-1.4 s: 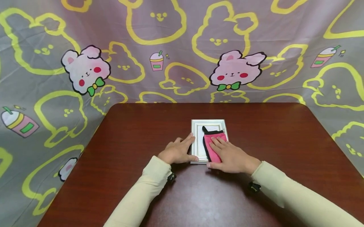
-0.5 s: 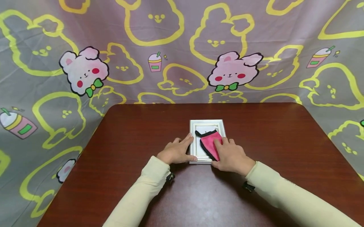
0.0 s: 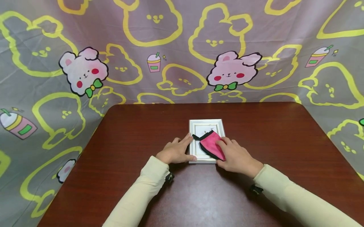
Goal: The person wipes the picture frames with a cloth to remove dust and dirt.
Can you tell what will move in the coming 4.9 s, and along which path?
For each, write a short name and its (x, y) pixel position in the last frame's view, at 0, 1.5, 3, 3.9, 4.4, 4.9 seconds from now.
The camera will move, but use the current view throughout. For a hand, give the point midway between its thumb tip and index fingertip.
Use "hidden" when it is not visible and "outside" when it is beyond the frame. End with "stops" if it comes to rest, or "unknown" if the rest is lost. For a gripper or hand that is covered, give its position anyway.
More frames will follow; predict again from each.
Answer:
pink cloth with black trim: (212, 145) (214, 177) (215, 176) (214, 175) (211, 176) (209, 173)
left hand: (195, 148) (195, 147) (206, 146) (229, 185) (218, 185) (211, 176)
right hand: (217, 152) (218, 184) (231, 142) (224, 146) stops

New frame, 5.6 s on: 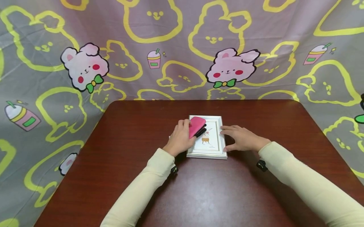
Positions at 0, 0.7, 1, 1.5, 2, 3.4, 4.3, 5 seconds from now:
pink cloth with black trim: (192, 129) (193, 133) (191, 135) (191, 136) (192, 127) (192, 131) (192, 139) (192, 122)
left hand: (194, 131) (197, 135) (195, 136) (194, 137) (195, 129) (195, 134) (195, 141) (195, 124)

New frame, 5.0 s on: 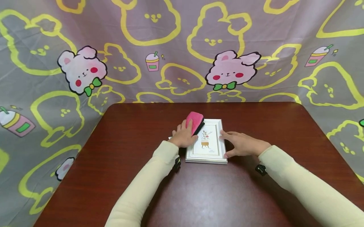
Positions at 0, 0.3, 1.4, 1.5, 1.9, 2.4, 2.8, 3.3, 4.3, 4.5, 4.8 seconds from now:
pink cloth with black trim: (192, 125) (192, 123) (191, 149) (191, 149) (191, 149) (191, 136) (191, 124) (191, 126) (190, 146) (191, 142) (191, 136)
left hand: (195, 127) (194, 125) (193, 153) (193, 153) (193, 152) (194, 138) (194, 125) (194, 128) (192, 147) (193, 145) (194, 138)

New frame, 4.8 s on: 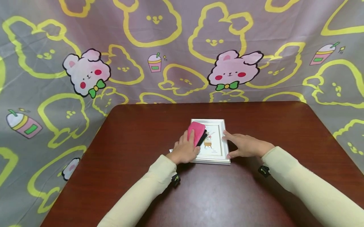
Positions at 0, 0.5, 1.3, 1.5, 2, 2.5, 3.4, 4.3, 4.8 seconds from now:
pink cloth with black trim: (193, 136) (194, 124) (194, 140) (193, 147) (193, 146) (194, 129) (194, 127) (193, 144) (193, 144)
left hand: (196, 138) (196, 125) (196, 143) (195, 149) (196, 149) (197, 131) (197, 130) (186, 137) (188, 140)

